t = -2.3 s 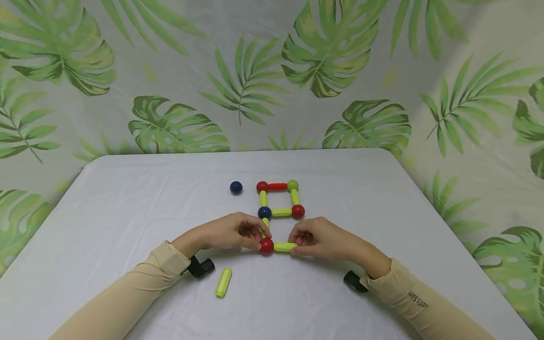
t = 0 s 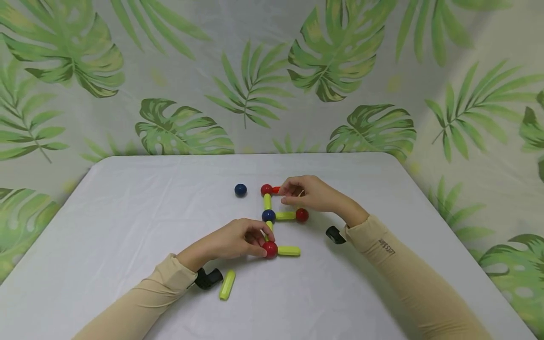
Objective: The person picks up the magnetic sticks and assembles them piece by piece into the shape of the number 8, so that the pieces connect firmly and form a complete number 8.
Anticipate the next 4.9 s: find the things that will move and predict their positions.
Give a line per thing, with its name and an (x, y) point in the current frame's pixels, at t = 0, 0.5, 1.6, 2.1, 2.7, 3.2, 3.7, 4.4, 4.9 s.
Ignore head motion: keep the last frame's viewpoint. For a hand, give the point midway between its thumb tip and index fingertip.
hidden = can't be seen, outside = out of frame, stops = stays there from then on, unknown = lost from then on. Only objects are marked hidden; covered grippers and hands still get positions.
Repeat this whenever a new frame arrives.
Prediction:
dark blue magnetic ball: (241, 190) (241, 190) (240, 190) (239, 192) (240, 193) (248, 187) (264, 186) (293, 211) (310, 231)
right hand: (285, 199) (260, 184) (242, 188) (241, 192) (242, 194) (250, 187) (265, 186) (294, 211) (312, 232)

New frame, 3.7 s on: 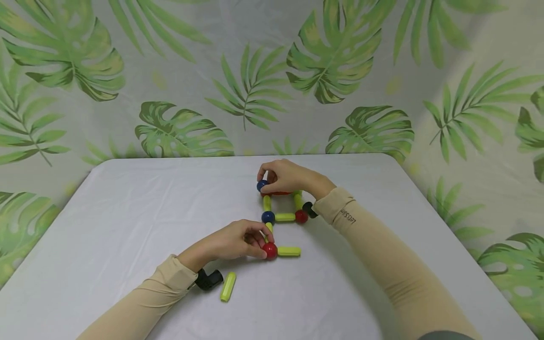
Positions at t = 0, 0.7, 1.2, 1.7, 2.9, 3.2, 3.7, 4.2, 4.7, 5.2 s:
dark blue magnetic ball: (264, 187) (293, 212) (309, 232) (314, 246) (310, 250) stops
right hand: (265, 187) (294, 212) (311, 233) (316, 247) (312, 249) (311, 249) (311, 248) (299, 256) (268, 283) (245, 298)

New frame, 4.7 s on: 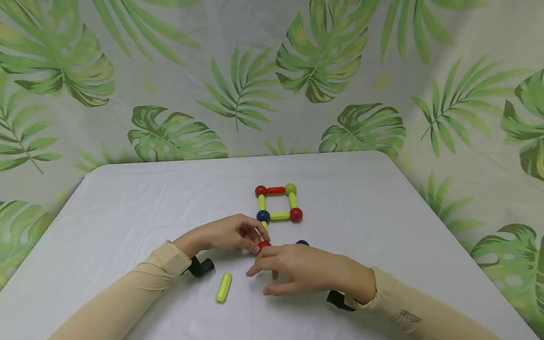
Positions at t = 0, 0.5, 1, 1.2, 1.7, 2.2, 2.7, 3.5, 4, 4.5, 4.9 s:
yellow-green magnetic stick: (224, 288) (224, 288) (225, 292) (233, 300) (244, 304) (260, 284) (271, 250) (292, 221) (296, 223) (297, 226) (297, 227)
right hand: (262, 282) (239, 298) (234, 301) (239, 301) (248, 303) (264, 281) (277, 247) (296, 220) (301, 221) stops

